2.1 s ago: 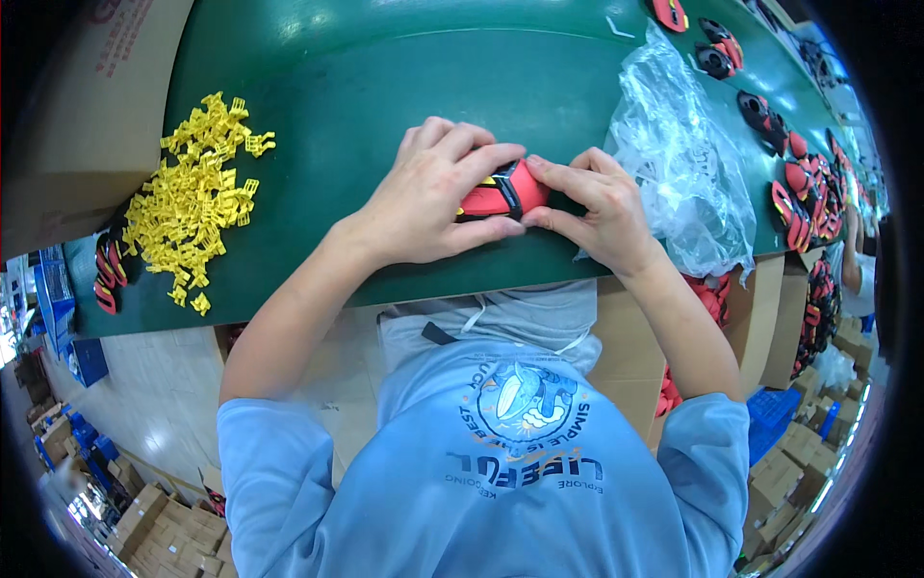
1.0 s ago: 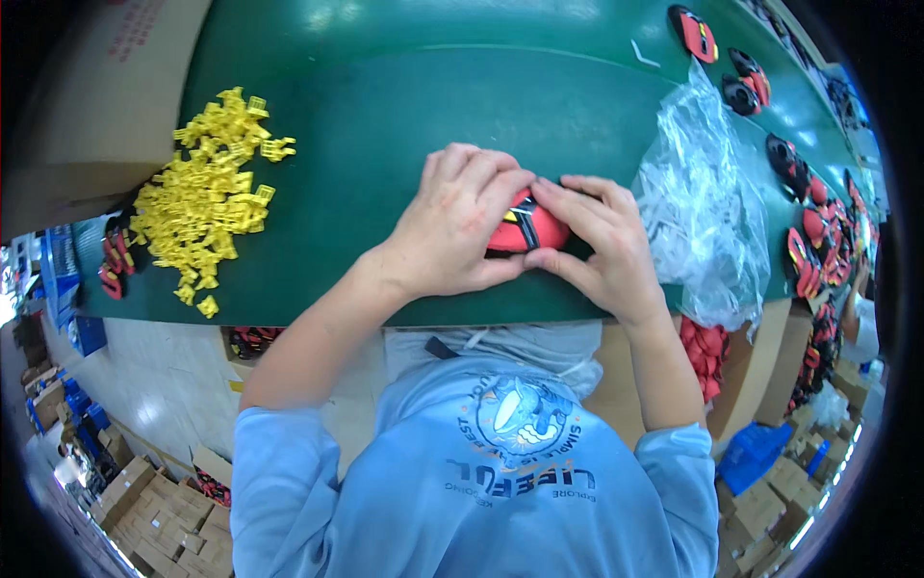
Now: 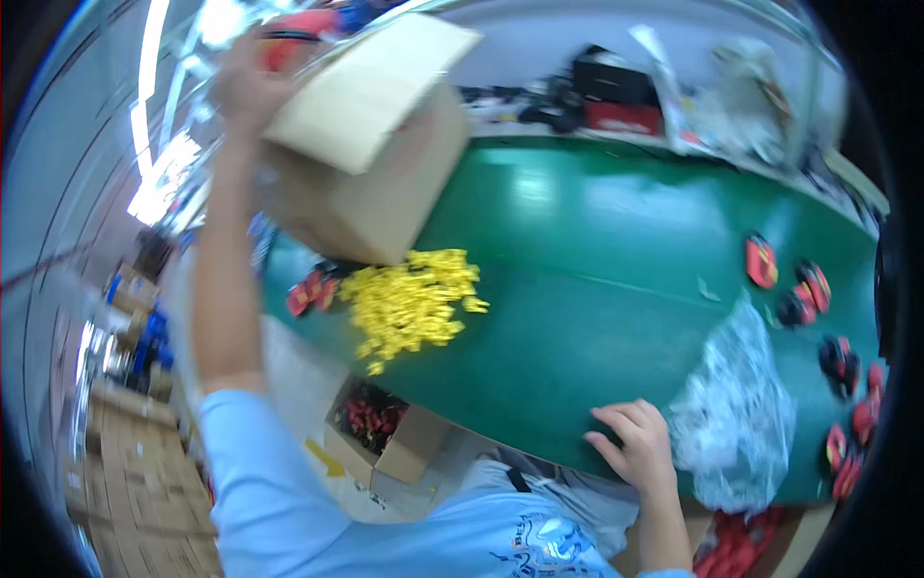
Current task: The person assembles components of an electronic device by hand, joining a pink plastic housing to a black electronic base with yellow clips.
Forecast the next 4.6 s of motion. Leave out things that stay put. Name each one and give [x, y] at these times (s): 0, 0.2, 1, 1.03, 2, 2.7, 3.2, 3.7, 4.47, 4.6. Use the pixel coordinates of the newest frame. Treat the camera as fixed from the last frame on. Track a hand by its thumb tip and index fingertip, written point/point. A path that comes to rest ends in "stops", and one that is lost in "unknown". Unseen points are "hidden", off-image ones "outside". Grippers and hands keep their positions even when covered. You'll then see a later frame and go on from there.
red and black mouse shell: [761, 262] [761, 262] [701, 231] [690, 237] [599, 387] [585, 385] [586, 388] [587, 389] hidden hidden
left hand: [322, 61]/[288, 34] [369, 24]/outside [672, 212]/[673, 186] [656, 218]/[659, 189] [587, 412]/[612, 361] [584, 416]/[606, 360] [596, 413]/[619, 365] [599, 410]/[614, 370] [249, 51]/[220, 40] [436, 106]/[428, 78]
right hand: [592, 435]/[601, 413] [576, 427]/[581, 409] [714, 538]/[722, 536] [710, 536]/[722, 532] [619, 417]/[614, 404] [611, 413]/[615, 372] [611, 415]/[621, 379] [628, 347]/[616, 377] [640, 405]/[627, 429] [610, 412]/[606, 431]

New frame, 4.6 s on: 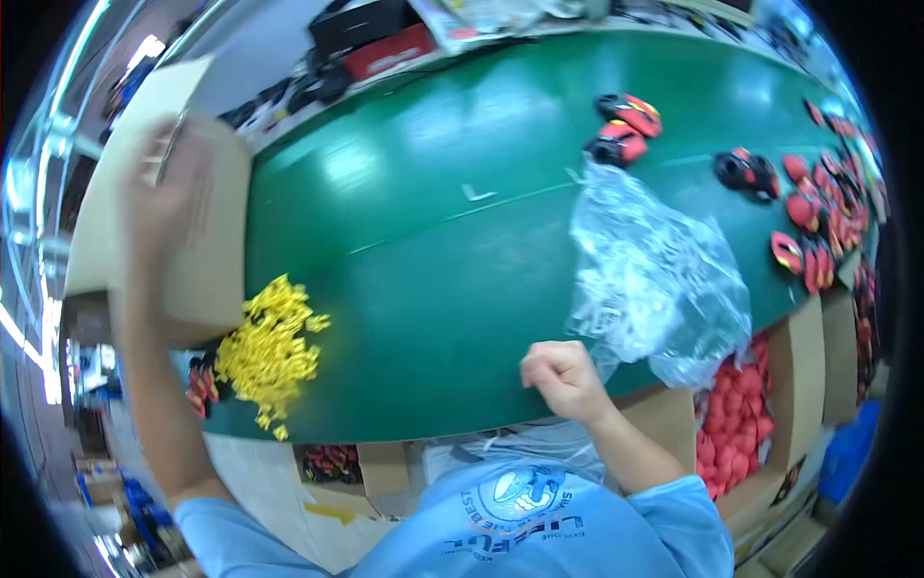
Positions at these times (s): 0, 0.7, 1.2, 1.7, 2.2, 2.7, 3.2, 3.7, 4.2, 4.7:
red and black mouse shell: [615, 144] [518, 120] [471, 304] [473, 321] [469, 349] [471, 356] [469, 355] [482, 361] [479, 358] [491, 353]
left hand: [181, 152]/[166, 126] [501, 140]/[495, 105] [481, 345]/[434, 274] [459, 369]/[473, 292] [484, 374]/[454, 319] [490, 385]/[491, 336] [478, 391]/[501, 364] [436, 366]/[456, 338] [436, 377]/[443, 321] [493, 369]/[480, 318]
right hand: [525, 361]/[534, 377] [726, 403]/[724, 410] [719, 403]/[721, 401] [785, 349]/[786, 338] [637, 304]/[636, 297] [512, 345]/[498, 338] [528, 364]/[501, 349] [644, 411]/[646, 401] [686, 418]/[699, 410] [615, 384]/[600, 365]

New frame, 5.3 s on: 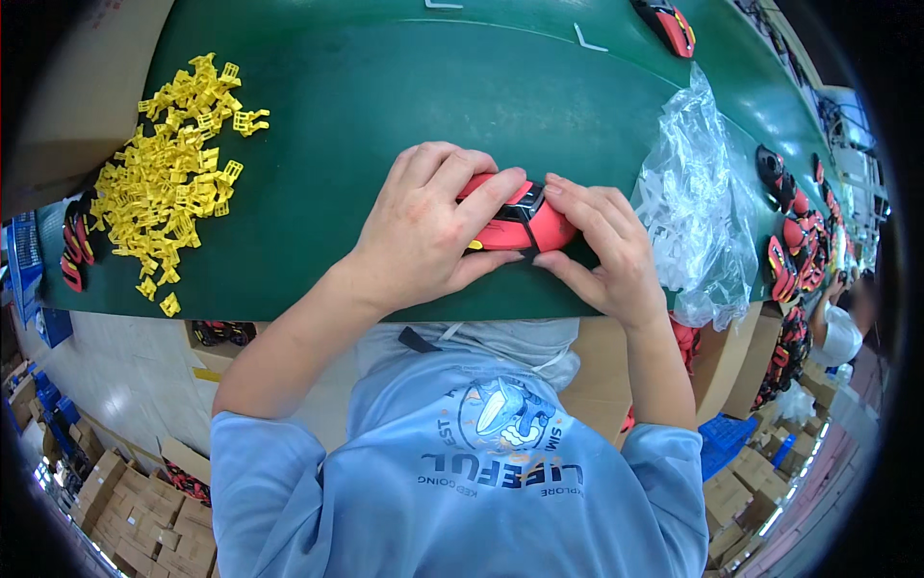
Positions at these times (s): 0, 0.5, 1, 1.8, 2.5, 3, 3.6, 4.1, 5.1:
red and black mouse shell: [508, 215] [509, 211] [508, 210] [506, 206] [507, 206] [508, 214] [361, 363] hidden hidden
red domed mouse cover: [554, 223] [556, 210] [552, 214] [552, 212] [542, 218] [540, 218] [401, 355] hidden hidden
white V-shaped plastic strip: [588, 40] [588, 40] [588, 40] [588, 40] [588, 40] [588, 40] [588, 40] [588, 40] [307, 31]
right hand: [545, 241]/[549, 191] [550, 251]/[553, 182] [554, 252]/[552, 190] [542, 252]/[547, 180] [547, 249]/[558, 206] [749, 176]/[689, 234] [653, 201]/[630, 221] [586, 214]/[571, 233] [627, 207]/[637, 201]

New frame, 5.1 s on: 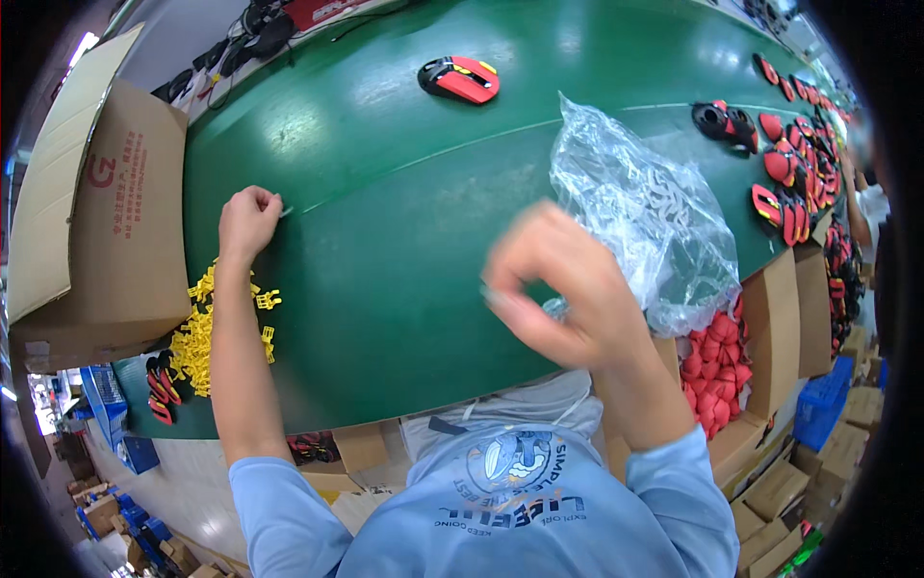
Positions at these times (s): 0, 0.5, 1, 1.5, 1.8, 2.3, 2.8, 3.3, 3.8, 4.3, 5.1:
red and black mouse shell: [459, 79] [459, 79] [446, 88] [342, 110] [318, 159] [417, 286] [422, 315] [414, 314] [422, 314] [436, 306] [300, 464]
red domed mouse cover: hidden hidden hidden hidden hidden hidden [482, 340] [470, 296] [468, 291] [476, 287] [324, 429]
white V-shaped plastic strip: [286, 212] [503, 208] [528, 192] stops
left hand: [273, 196]/[265, 204] [507, 179]/[496, 169] [464, 75]/[418, 60] [366, 85]/[359, 76] [327, 165]/[307, 112] [414, 305]/[408, 246] [436, 332]/[432, 274] [444, 330]/[431, 272] [459, 325]/[438, 261] [474, 319]/[455, 257] [351, 457]/[274, 441]
right hand: [495, 287]/[505, 277] [791, 514]/[776, 523] [734, 247]/[737, 228] [735, 337]/[735, 335] [653, 357]/[663, 365] [702, 369]/[702, 363] [473, 330]/[475, 303] [472, 318]/[464, 281] [475, 317]/[463, 275] [469, 245]/[473, 251] [561, 187]/[563, 232]

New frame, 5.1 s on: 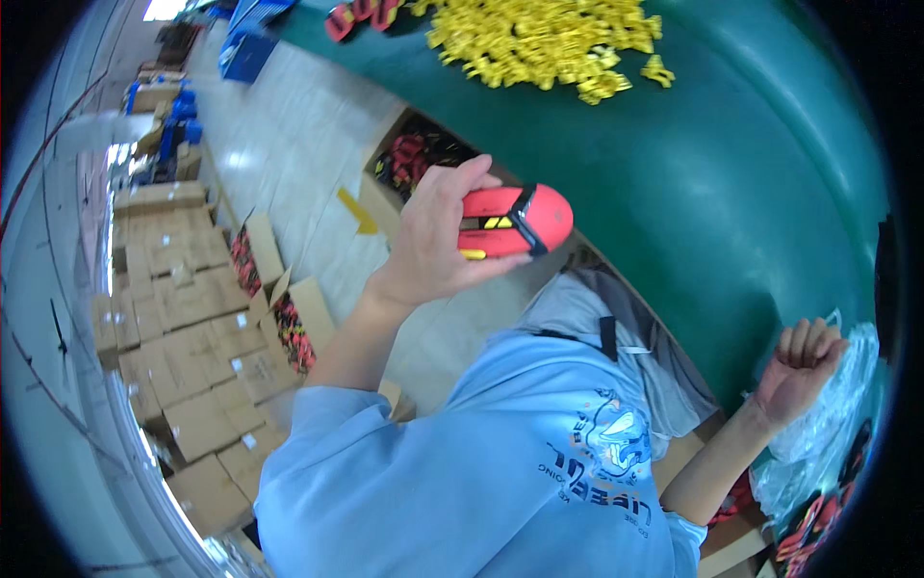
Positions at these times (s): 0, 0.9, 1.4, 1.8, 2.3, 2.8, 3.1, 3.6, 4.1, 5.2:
red and black mouse shell: [808, 513] [808, 513] [808, 513] [805, 500] [783, 412] [708, 239] [699, 231] [713, 229] [741, 307] [746, 300]
red domed mouse cover: hidden hidden hidden hidden hidden hidden hidden [717, 507] [763, 355] [765, 338]
right hand: [840, 338]/[813, 354] [775, 321]/[749, 325] [752, 538]/[753, 529] [792, 496]/[819, 501] [755, 425]/[808, 394] [701, 497]/[703, 496] [668, 454]/[670, 457] [706, 512]/[724, 504] [752, 385]/[788, 352] [736, 344]/[778, 315]

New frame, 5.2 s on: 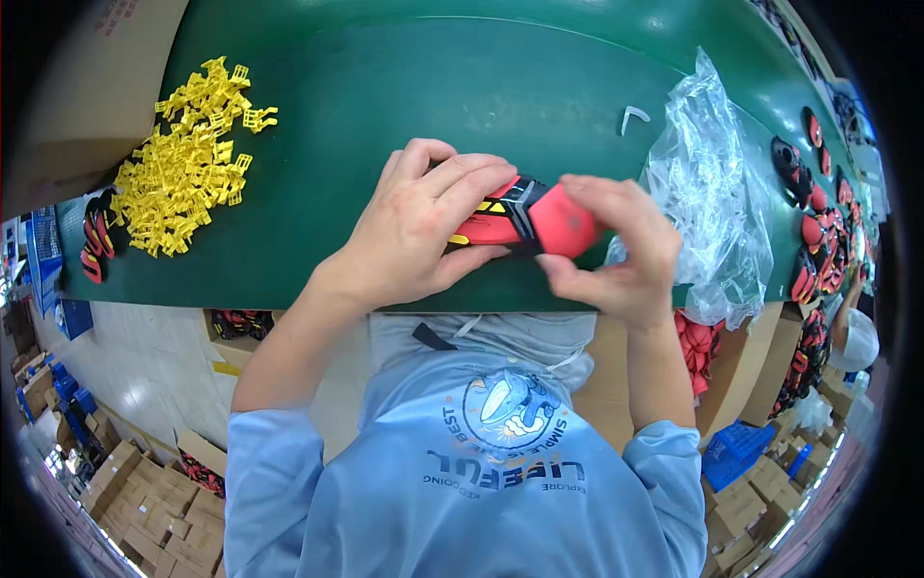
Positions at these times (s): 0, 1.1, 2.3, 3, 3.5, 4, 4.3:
red and black mouse shell: [798, 181] [798, 181] [798, 181] [805, 191] [824, 191] [412, 175] [412, 169]
red domed mouse cover: [564, 220] [539, 215] hidden hidden hidden hidden hidden
white V-shaped plastic strip: [631, 116] [631, 116] [631, 116] [631, 116] [631, 116] [631, 116] [606, 116]
left hand: [484, 240]/[504, 168] [519, 255]/[536, 179] unknown
right hand: [540, 251]/[555, 189] [544, 243]/[544, 202] [493, 323]/[501, 314] [793, 207]/[815, 194] [797, 194]/[830, 180] [624, 150]/[621, 115] [628, 119]/[621, 108]

